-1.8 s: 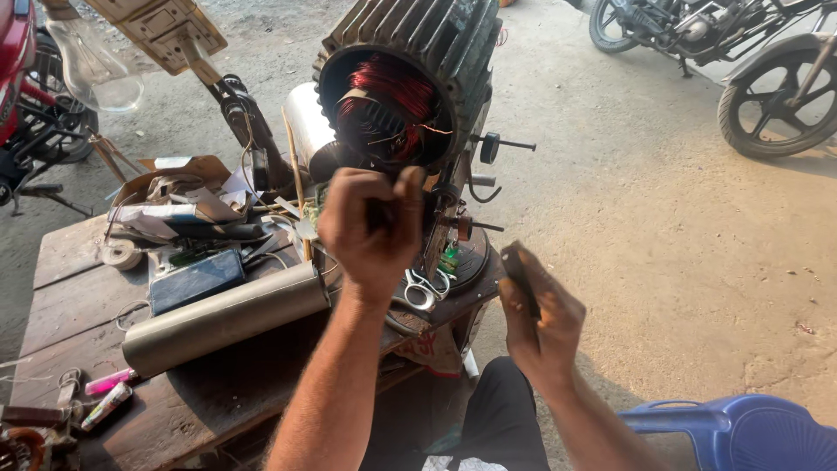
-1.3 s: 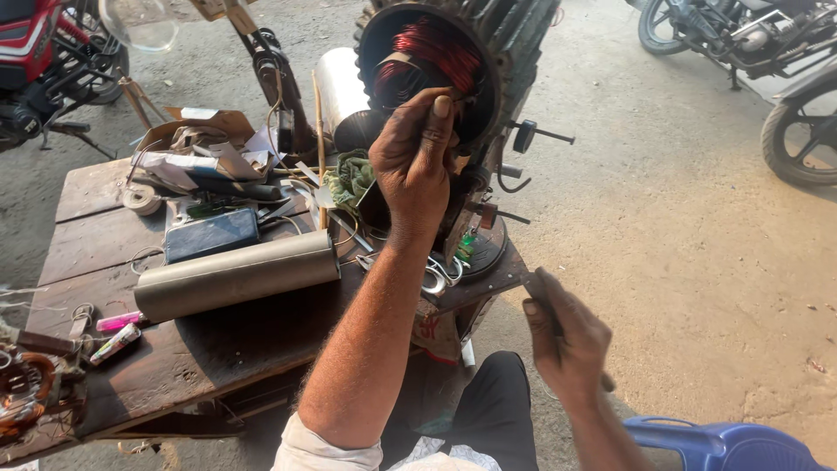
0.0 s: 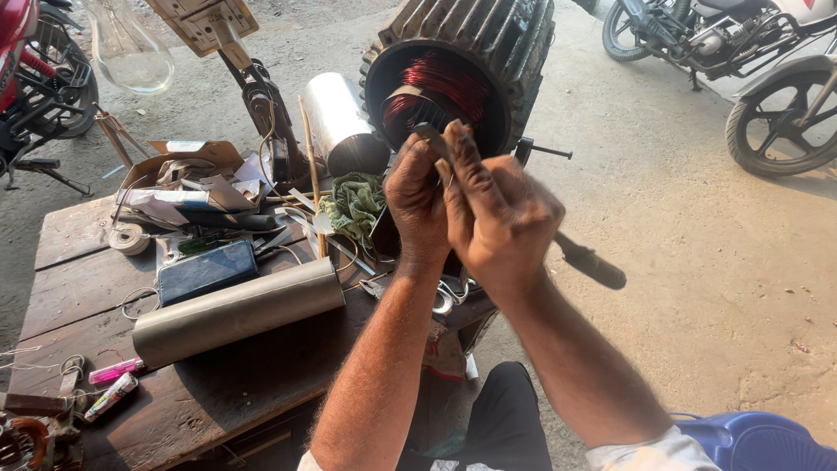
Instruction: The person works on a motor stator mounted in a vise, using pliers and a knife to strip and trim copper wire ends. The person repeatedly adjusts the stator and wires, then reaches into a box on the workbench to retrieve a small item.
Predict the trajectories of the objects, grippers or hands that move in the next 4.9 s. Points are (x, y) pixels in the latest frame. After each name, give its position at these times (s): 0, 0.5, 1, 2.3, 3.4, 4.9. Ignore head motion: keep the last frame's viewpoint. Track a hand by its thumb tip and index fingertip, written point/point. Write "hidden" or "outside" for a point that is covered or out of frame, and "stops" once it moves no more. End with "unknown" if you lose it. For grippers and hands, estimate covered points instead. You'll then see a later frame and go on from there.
flat-bladed knife: (517, 209) (517, 328) (553, 359) (557, 396) (630, 321) (587, 109)
finned motor stator with copper windings: (451, 76) (451, 76) (451, 76) (451, 76) (465, 89) (461, 72)
swivelling metal vise stand: (473, 245) (473, 245) (473, 245) (473, 245) (492, 231) (469, 225)
left hand: (460, 155)/(461, 141) (453, 148)/(456, 136) (461, 153)/(458, 139) (487, 196)/(492, 187) (468, 199)/(470, 190) (528, 121)/(525, 107)
right hand: (440, 178)/(454, 137) (446, 322)/(450, 297) (491, 333)/(498, 301) (481, 369)/(484, 341) (602, 287)/(611, 267) (559, 122)/(574, 118)

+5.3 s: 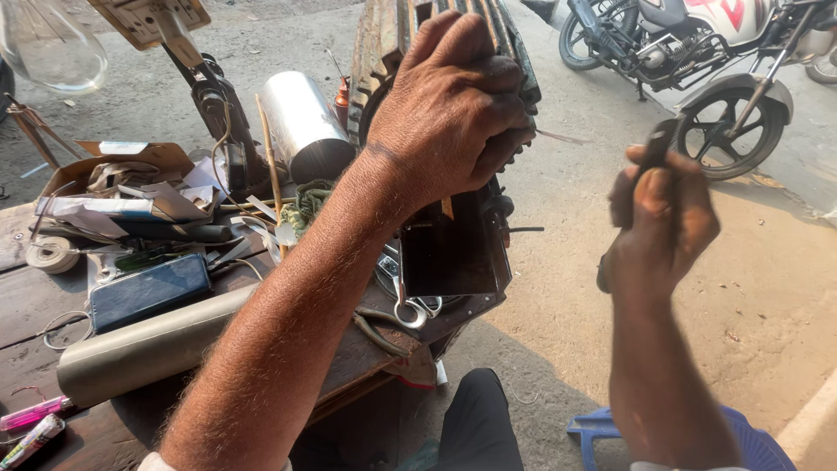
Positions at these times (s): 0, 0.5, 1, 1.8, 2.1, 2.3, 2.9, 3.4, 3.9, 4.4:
flat-bladed knife: (641, 190) (544, 167) (576, 182) (575, 147) (613, 171) (577, 194) (604, 168) (544, 365) (392, 279) (392, 280)
finned motor stator with copper windings: (442, 85) (445, 90) (439, 87) (450, 95) (456, 98) (462, 100) (462, 100) (446, 99) (452, 105) (459, 98)
left hand: (527, 141)/(516, 125) (513, 135)/(512, 117) (514, 125)/(512, 114) (517, 130)/(514, 129) (524, 139)/(519, 131) (520, 143)/(525, 135) (514, 145)/(521, 144) (526, 129)/(523, 128) (515, 131)/(517, 129) (524, 130)/(521, 130)
right hand: (655, 165)/(639, 162) (553, 142)/(549, 120) (611, 132)/(600, 108) (599, 104)/(600, 94) (621, 133)/(613, 117) (579, 143)/(589, 100) (571, 186)/(625, 124) (481, 393)/(469, 371) (325, 300)/(321, 284) (584, 178)/(601, 173)

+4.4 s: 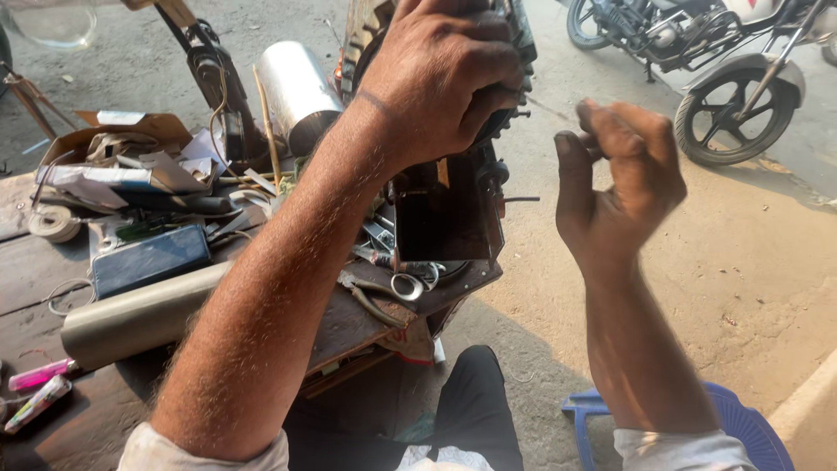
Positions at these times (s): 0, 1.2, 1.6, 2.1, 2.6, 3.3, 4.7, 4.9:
finned motor stator with copper windings: (438, 59) (430, 52) (433, 54) (432, 54) (443, 66) (438, 67) (432, 89) (440, 88)
left hand: (504, 92)/(500, 91) (505, 100)/(512, 98) (497, 105)/(518, 97) (487, 108)/(514, 100) (496, 96)/(518, 95) (492, 87)/(513, 93) (504, 96)/(501, 88) (488, 106)/(483, 108)
right hand: (563, 141)/(580, 135) (542, 113)/(574, 93) (536, 102)/(548, 103) (520, 127)/(539, 109) (539, 127)/(570, 97) (540, 121)/(565, 107) (541, 115)/(543, 127) (533, 205)/(533, 211)

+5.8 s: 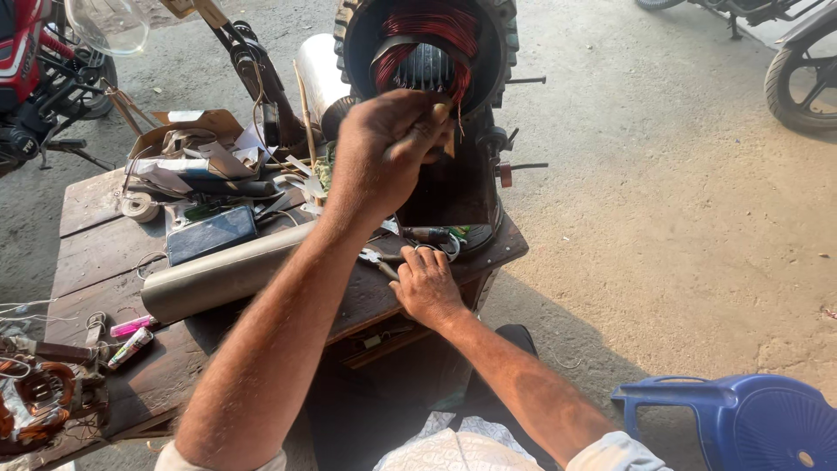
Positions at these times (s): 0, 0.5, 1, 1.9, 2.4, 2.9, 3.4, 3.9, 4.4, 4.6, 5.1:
metal pliers: (390, 270) (418, 298) (468, 277) (574, 159) (563, 158) (548, 180) (564, 154) (567, 142) (551, 164) (565, 145) (553, 172)
finned motor stator with copper windings: (426, 46) (415, 49) (430, 48) (421, 42) (414, 42) (422, 41) (421, 38) (420, 44) (416, 51) (415, 52) (406, 51)
left hand: (443, 111)/(448, 105) (452, 98)/(464, 102) (466, 92)/(475, 108) (494, 82)/(504, 86) (490, 85)/(499, 90) (493, 87)/(500, 93) (484, 81)/(497, 89) (492, 81)/(500, 84) (490, 82)/(497, 83) (490, 82)/(497, 84) (481, 77)/(490, 81)
right hand: (391, 287)/(406, 273) (415, 319)/(435, 314) (464, 314)/(436, 284) (567, 194)/(600, 168) (553, 188)/(581, 157) (551, 237)/(566, 159) (563, 190)/(590, 150) (559, 166)/(599, 121) (549, 222)/(555, 159) (576, 173)/(602, 128) (563, 203)/(555, 160)

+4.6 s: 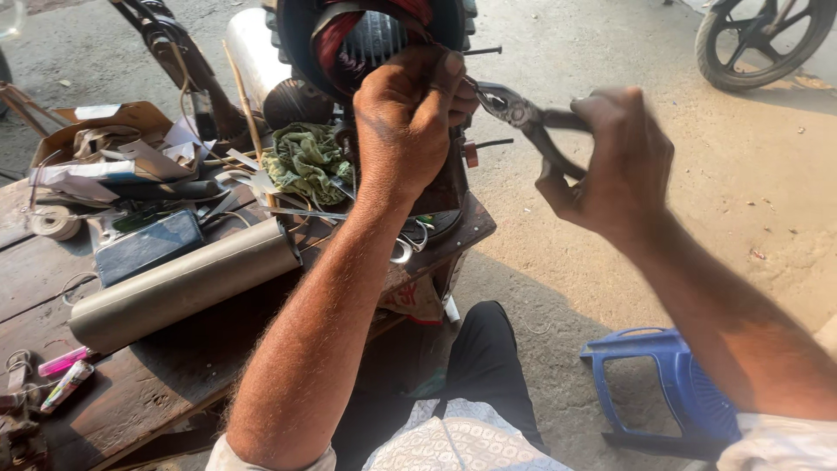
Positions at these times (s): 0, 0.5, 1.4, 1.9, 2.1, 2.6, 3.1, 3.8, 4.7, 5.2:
metal pliers: (539, 124) (528, 154) (538, 142) (540, 128) (531, 142) (539, 121) (524, 137) (529, 148) (576, 150) (544, 122)
finned motor stator with copper windings: (370, 29) (360, 27) (371, 34) (368, 40) (366, 41) (365, 40) (367, 41) (367, 41) (377, 22) (377, 9)
swivelling metal vise stand: (432, 177) (432, 177) (432, 177) (432, 177) (432, 177) (432, 177) (432, 177) (432, 177) (417, 163) (420, 179)
left hand: (457, 60)/(463, 61) (446, 54)/(456, 58) (453, 58)/(463, 62) (452, 55)/(463, 59) (452, 51)/(462, 57) (443, 46)/(461, 49) (445, 48)/(461, 54) (449, 51)/(461, 46) (417, 65)/(410, 51) (477, 66)/(482, 48)
right hand: (550, 152)/(576, 103) (540, 185)/(526, 140) (543, 182)/(555, 120) (544, 169)/(553, 120) (542, 207)/(528, 120) (536, 163)/(572, 107) (521, 197)/(546, 98) (541, 162)/(542, 153) (574, 189)/(561, 182) (518, 148)/(529, 117)

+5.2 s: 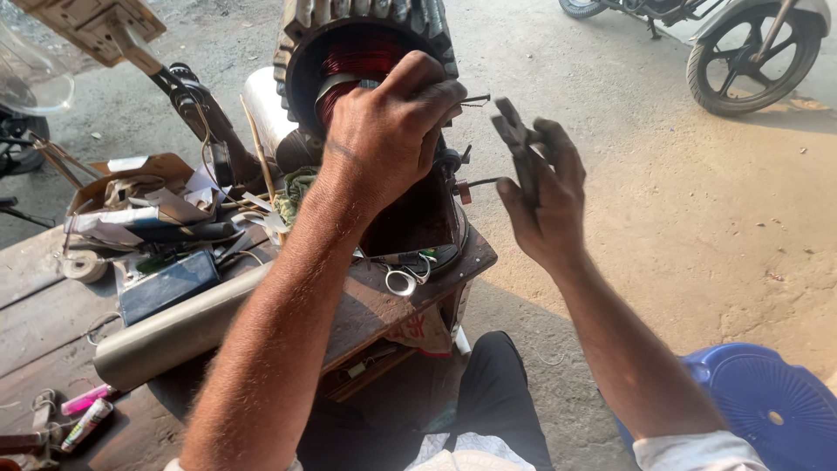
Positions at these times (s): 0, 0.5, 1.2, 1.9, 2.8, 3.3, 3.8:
metal pliers: (523, 154) (487, 132) (484, 129) (498, 148) (349, 296) (331, 293) (331, 293)
finned motor stator with copper windings: (366, 68) (381, 62) (380, 62) (372, 62) (361, 88) (355, 82) (349, 78)
swivelling metal vise stand: (412, 209) (417, 211) (417, 211) (417, 211) (397, 203) (388, 202) (388, 202)
left hand: (454, 110)/(458, 95) (461, 101)/(468, 84) (463, 103)/(466, 86) (457, 104)/(466, 90) (322, 103)/(293, 49) unknown
right hand: (501, 178)/(511, 150) (467, 154)/(484, 123) (463, 150)/(482, 151) (485, 183)/(492, 163) (376, 343)/(373, 323) (413, 89)/(418, 89) (385, 82)/(419, 89)

